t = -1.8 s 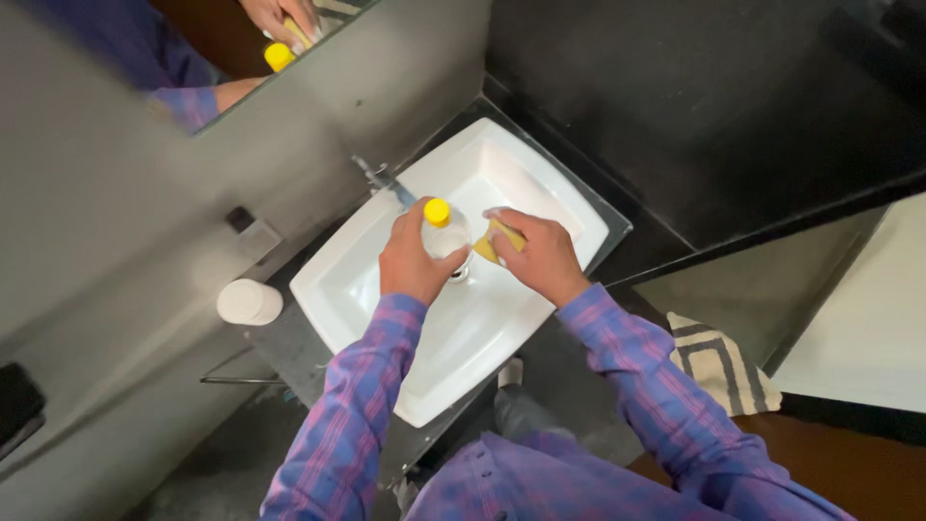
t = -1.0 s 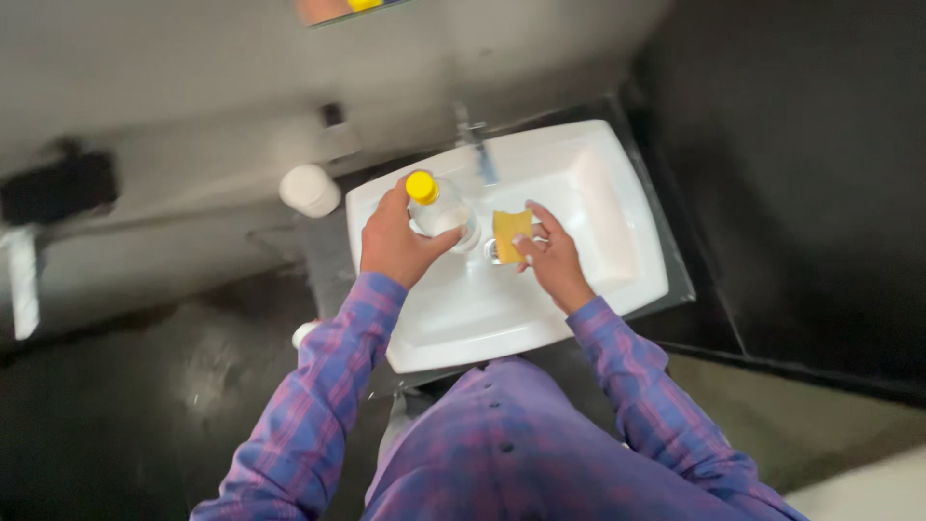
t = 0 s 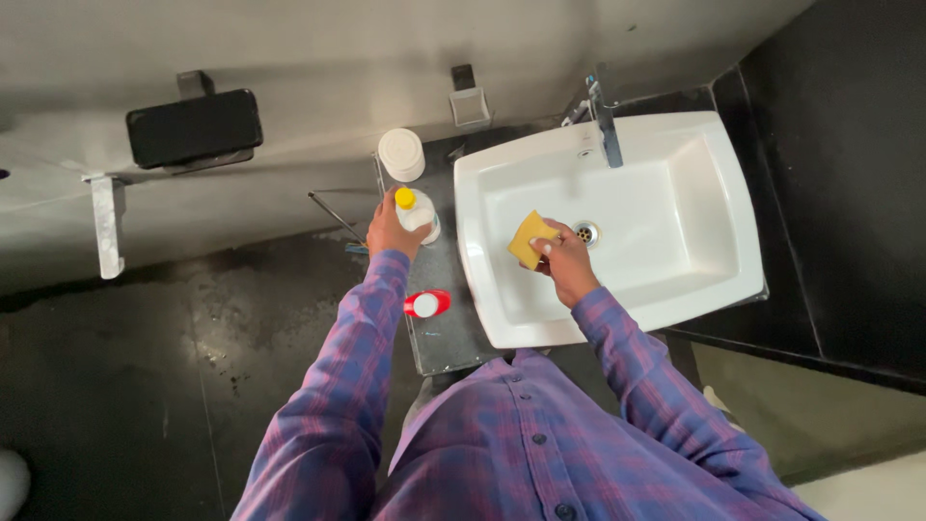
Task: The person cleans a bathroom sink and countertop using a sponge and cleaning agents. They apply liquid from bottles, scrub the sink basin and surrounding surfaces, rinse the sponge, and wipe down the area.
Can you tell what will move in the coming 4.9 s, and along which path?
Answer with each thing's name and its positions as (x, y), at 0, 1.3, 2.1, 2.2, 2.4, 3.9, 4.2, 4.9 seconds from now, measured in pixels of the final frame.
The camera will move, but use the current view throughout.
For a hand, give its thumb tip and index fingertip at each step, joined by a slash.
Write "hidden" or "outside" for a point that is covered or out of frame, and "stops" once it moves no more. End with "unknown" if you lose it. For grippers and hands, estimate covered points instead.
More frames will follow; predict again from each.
clear bottle with yellow cap: (417, 216) (442, 167) stops
yellow and orange sponge: (532, 239) (630, 230) (609, 160) (607, 159) (612, 143) (700, 137) (854, 2) outside
chrome faucet lever: (595, 93) (595, 93) (612, 60) (614, 63) (613, 63) (601, 66) stops
left hand: (429, 227)/(397, 185) (567, 203)/(570, 187) (638, 64)/(660, 51) (639, 64)/(658, 53) (641, 65)/(651, 61) (687, 81)/(705, 56) (724, 154)/(745, 136) (728, 177)/(749, 163)
right hand: (536, 241)/(541, 222) (639, 232)/(640, 215) (617, 162)/(617, 143) (618, 157)/(616, 138) (624, 144)/(620, 127) (693, 160)/(696, 141) (865, 1)/outside outside

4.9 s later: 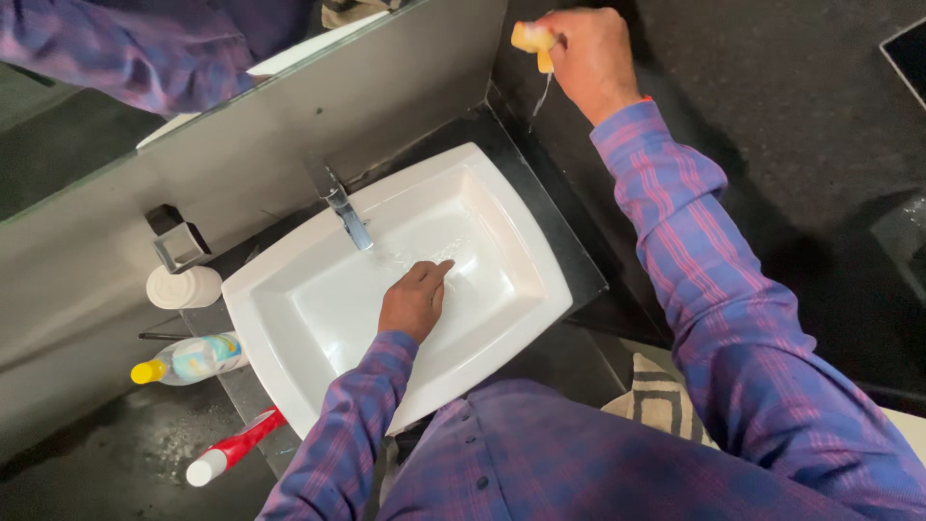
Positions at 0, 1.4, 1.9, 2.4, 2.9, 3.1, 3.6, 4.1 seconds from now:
yellow and orange sponge: (534, 42) (433, 258) (351, 356) (416, 303) (467, 289) (411, 337) (472, 270) (390, 314)
left hand: (439, 284)/(450, 264) (337, 338)/(340, 327) (312, 384)/(314, 373) (331, 385)/(337, 374) (335, 397)/(335, 385) (332, 395)/(332, 384) (331, 410)/(335, 399) (324, 411)/(328, 403)
right hand: (551, 35)/(536, 17) (443, 260)/(436, 253) (349, 353)/(351, 350) (417, 302)/(416, 299) (458, 296)/(467, 293) (408, 342)/(413, 341) (467, 269)/(467, 270) (394, 324)/(392, 325)

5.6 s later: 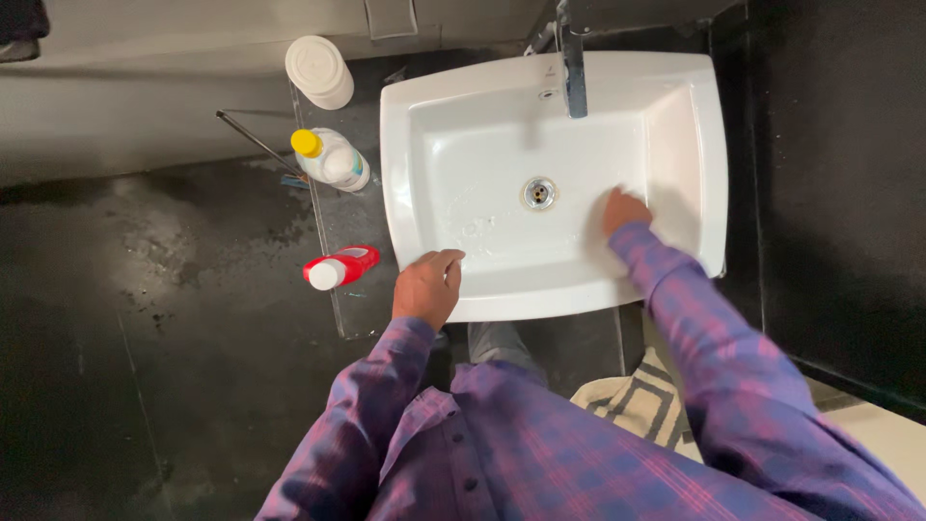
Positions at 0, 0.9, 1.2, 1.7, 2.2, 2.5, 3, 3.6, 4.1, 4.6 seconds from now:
yellow and orange sponge: (618, 197) (493, 168) (541, 146) (443, 163) (623, 187) (457, 235) (610, 230) (632, 224) (464, 220) (639, 133)
left hand: (455, 263)/(459, 255) (459, 264)/(463, 256) (458, 264)/(461, 255) (461, 261)/(465, 251) (466, 267)/(470, 259) (468, 269)/(472, 260) (467, 280)/(470, 272) (466, 296)/(471, 286) (457, 299)/(461, 290) (465, 294)/(466, 285)
right hand: (612, 201)/(622, 180) (492, 176)/(484, 171) (548, 181)/(539, 155) (452, 190)/(443, 180) (620, 191)/(624, 187) (465, 252)/(465, 246) (601, 229)/(607, 229) (623, 226)/(627, 228) (469, 234)/(462, 228) (633, 148)/(629, 139)

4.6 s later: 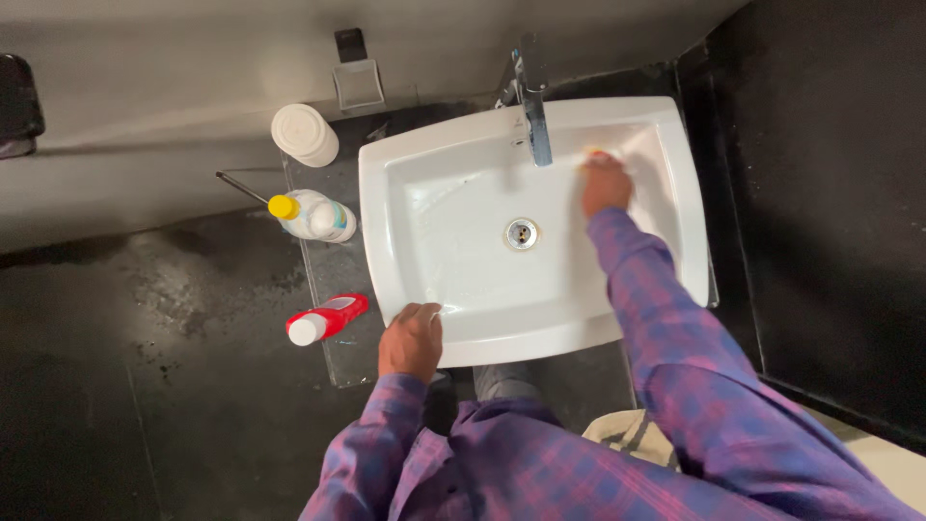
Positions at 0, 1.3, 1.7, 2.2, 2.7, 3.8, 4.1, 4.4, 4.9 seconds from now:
yellow and orange sponge: (596, 158) (597, 286) (460, 332) (521, 330) (590, 320) (759, 168) (738, 70) (626, 68) (742, 60)
left hand: (435, 317)/(436, 308) (437, 352)/(440, 343) (434, 364)/(437, 355) (434, 370)/(439, 361) (454, 362)/(455, 349) (649, 314)/(649, 297) (649, 294)/(643, 279) (647, 280)/(637, 268) (639, 275)/(632, 262)
right hand: (592, 172)/(588, 164) (611, 290)/(598, 284) (474, 377)/(464, 345) (523, 356)/(518, 334) (590, 350)/(578, 321) (748, 189)/(754, 172) (727, 96)/(735, 74) (625, 102)/(621, 72) (735, 95)/(737, 67)

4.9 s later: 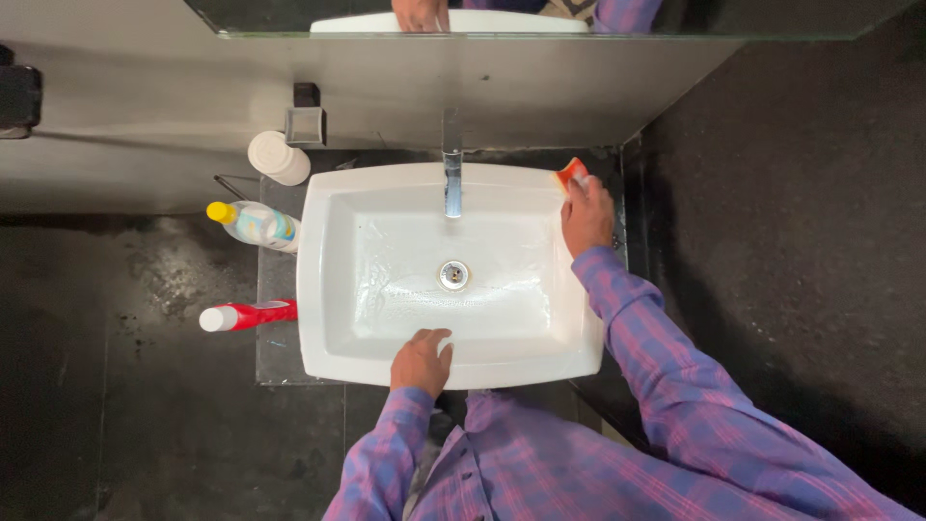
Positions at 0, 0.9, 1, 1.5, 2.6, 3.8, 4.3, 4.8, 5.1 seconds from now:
yellow and orange sponge: (573, 175) (474, 193) (491, 200) (531, 173) (283, 285) (567, 371) (588, 361) (592, 284) (579, 348)
left hand: (449, 348)/(449, 334) (412, 355)/(412, 342) (411, 357)/(410, 344) (410, 359)/(411, 345) (295, 378)/(303, 365) (435, 392)/(441, 384) (495, 399)/(502, 384) (485, 394)/(490, 381) (488, 386)/(494, 374)
right hand: (567, 202)/(569, 180) (460, 211)/(464, 205) (488, 210)/(492, 205) (514, 206)/(524, 179) (306, 298)/(292, 288) (567, 390)/(570, 379) (586, 383)/(594, 370) (592, 304)/(596, 291) (578, 366)/(584, 357)

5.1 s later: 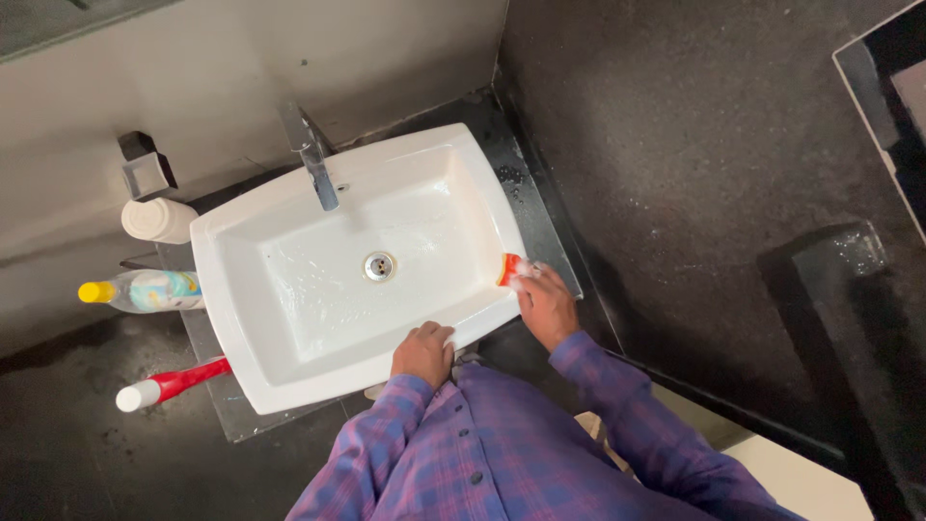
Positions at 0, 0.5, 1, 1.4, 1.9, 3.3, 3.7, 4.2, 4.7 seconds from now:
yellow and orange sponge: (512, 271) (523, 187) (510, 163) (477, 72) (477, 73) (527, 200) (505, 127) (543, 227) (498, 141)
left hand: (450, 346)/(451, 333) (464, 248)/(466, 229) (435, 155)/(447, 106) (448, 162)/(449, 110) (449, 160)/(449, 109) (438, 158)/(450, 110) stops
right hand: (520, 287)/(520, 276) (519, 219)/(520, 203) (510, 199)/(503, 177) (471, 110)/(462, 90) (476, 93)/(470, 82) (518, 230)/(515, 209) (506, 155)/(504, 139) (546, 254)/(542, 235) (496, 175)/(497, 157)

